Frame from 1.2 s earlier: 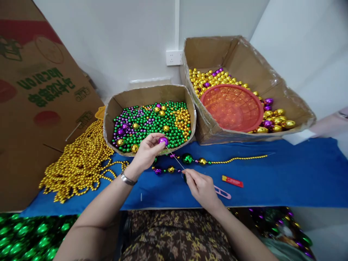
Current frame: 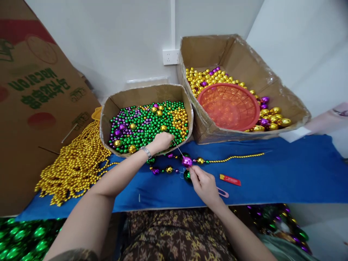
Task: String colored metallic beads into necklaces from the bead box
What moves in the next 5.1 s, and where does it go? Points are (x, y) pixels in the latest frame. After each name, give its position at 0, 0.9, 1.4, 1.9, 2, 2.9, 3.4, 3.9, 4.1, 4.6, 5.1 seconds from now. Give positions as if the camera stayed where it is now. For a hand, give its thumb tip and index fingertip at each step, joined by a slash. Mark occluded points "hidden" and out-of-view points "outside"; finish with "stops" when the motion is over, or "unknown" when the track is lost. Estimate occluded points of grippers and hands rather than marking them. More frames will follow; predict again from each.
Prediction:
large purple bead: (187, 162) (184, 165) (184, 164) (185, 163) (185, 163) (181, 166) (182, 164) (182, 165) (182, 164) (190, 163) (192, 163)
small green bead: hidden (168, 141) (177, 152) (180, 155) (180, 155) (175, 158) (176, 157) (176, 157) (177, 157) (187, 156) (190, 156)
large gold bead: (164, 128) (164, 128) (164, 128) (164, 128) (164, 128) (166, 140) (169, 148) (167, 147) (169, 149) (184, 148) (187, 148)
beading needle: (179, 149) (175, 152) (180, 157) (176, 151) (176, 150) (170, 152) hidden hidden hidden hidden hidden
left hand: (169, 142)/(172, 142) (168, 139)/(167, 139) (177, 154)/(176, 144) (160, 128)/(161, 124) (166, 132)/(168, 127) (166, 137)/(165, 135) (173, 150)/(165, 141) (172, 149)/(161, 140) (175, 151)/(164, 140) (167, 139)/(168, 138) (141, 126)/(143, 127)
right hand: (191, 170)/(188, 172) (190, 173)/(186, 177) (189, 172)/(186, 175) (189, 171)/(186, 173) (189, 170)/(186, 173) (187, 174)/(185, 179) (188, 171)/(185, 171) (189, 172)/(186, 171) (187, 171)/(186, 171) (191, 167)/(190, 169) (194, 169)/(193, 171)

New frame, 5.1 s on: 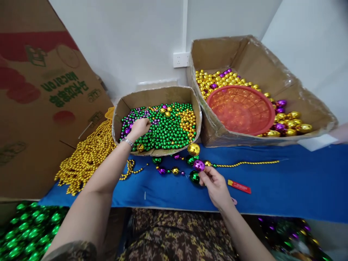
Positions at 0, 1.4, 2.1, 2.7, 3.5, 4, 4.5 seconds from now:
large purple bead: (199, 165) (187, 168) (188, 186) (178, 183) (165, 179) stops
small green bead: (196, 157) (181, 161) hidden hidden (172, 178) stops
large gold bead: (194, 149) (176, 153) (180, 178) (190, 185) (180, 177) stops
small purple bead: hidden (168, 142) (176, 176) (182, 176) (187, 176) stops
beading needle: hidden hidden hidden (189, 176) (265, 157) (315, 160) (221, 152)
multicolored bead necklace: (191, 160) (191, 160) (193, 161) (196, 166) (191, 161) stops
left hand: (149, 126)/(151, 127) (168, 142)/(168, 140) (177, 177)/(176, 174) (194, 166)/(194, 165) (183, 182)/(185, 180) (159, 174)/(162, 174) (147, 165)/(149, 162)
right hand: (201, 171)/(200, 173) (192, 175)/(191, 177) (194, 190)/(191, 183) (194, 178)/(188, 174) (255, 170)/(246, 169) (296, 162)/(286, 162) (214, 174)/(209, 172)

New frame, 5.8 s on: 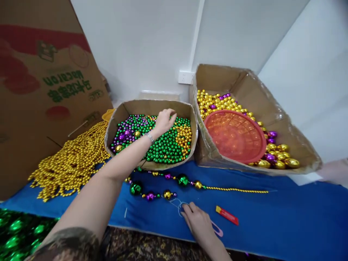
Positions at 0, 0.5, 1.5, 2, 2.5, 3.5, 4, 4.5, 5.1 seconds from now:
left hand: (177, 117)/(176, 116) (170, 143)/(169, 140) (129, 118)/(129, 116) unknown
right hand: (185, 211)/(184, 209) (184, 207)/(184, 208) (188, 211)/(182, 204) (165, 124)/(167, 124) (162, 114)/(164, 115) (134, 116)/(135, 114) (128, 115)/(129, 114) (124, 123)/(124, 122) (125, 134)/(121, 128)

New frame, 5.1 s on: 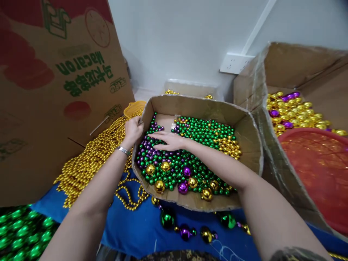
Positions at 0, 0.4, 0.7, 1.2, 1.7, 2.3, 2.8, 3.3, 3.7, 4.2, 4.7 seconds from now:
left hand: (142, 123)/(144, 121) (142, 123)/(144, 120) (142, 123)/(143, 121) (143, 122)/(142, 116) (188, 124)/(187, 118) (194, 153)/(195, 147) (165, 117)/(163, 113) (163, 118)/(159, 118) (205, 128)/(201, 124) (218, 141)/(212, 138) (223, 163)/(215, 157)
right hand: (154, 144)/(149, 133) (176, 121)/(176, 119) (172, 134)/(171, 129) (176, 149)/(173, 138) (188, 125)/(188, 119) (194, 157)/(193, 146) (208, 133)/(206, 129) (212, 126)/(214, 122) (210, 131)/(213, 127) (213, 142)/(215, 136) (220, 155)/(218, 143)

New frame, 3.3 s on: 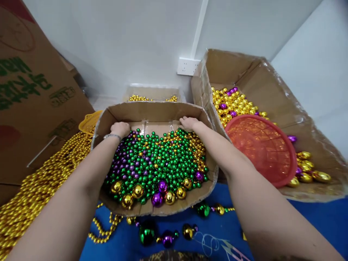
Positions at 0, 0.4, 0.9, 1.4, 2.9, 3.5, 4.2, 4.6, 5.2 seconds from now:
red plastic basket: (261, 149) (261, 149) (261, 149) (261, 149) hidden (154, 79) (137, 91) stops
left hand: (130, 128)/(126, 127) (171, 131)/(169, 127) (184, 140)/(181, 138) (191, 160)/(184, 156) (126, 130)/(128, 130) (114, 127)/(111, 114) (105, 118)/(101, 110) (118, 108)/(117, 102) (120, 101)/(120, 97)
right hand: (178, 126)/(180, 123) (178, 131)/(181, 127) (182, 141)/(183, 135) (188, 153)/(185, 142) unknown

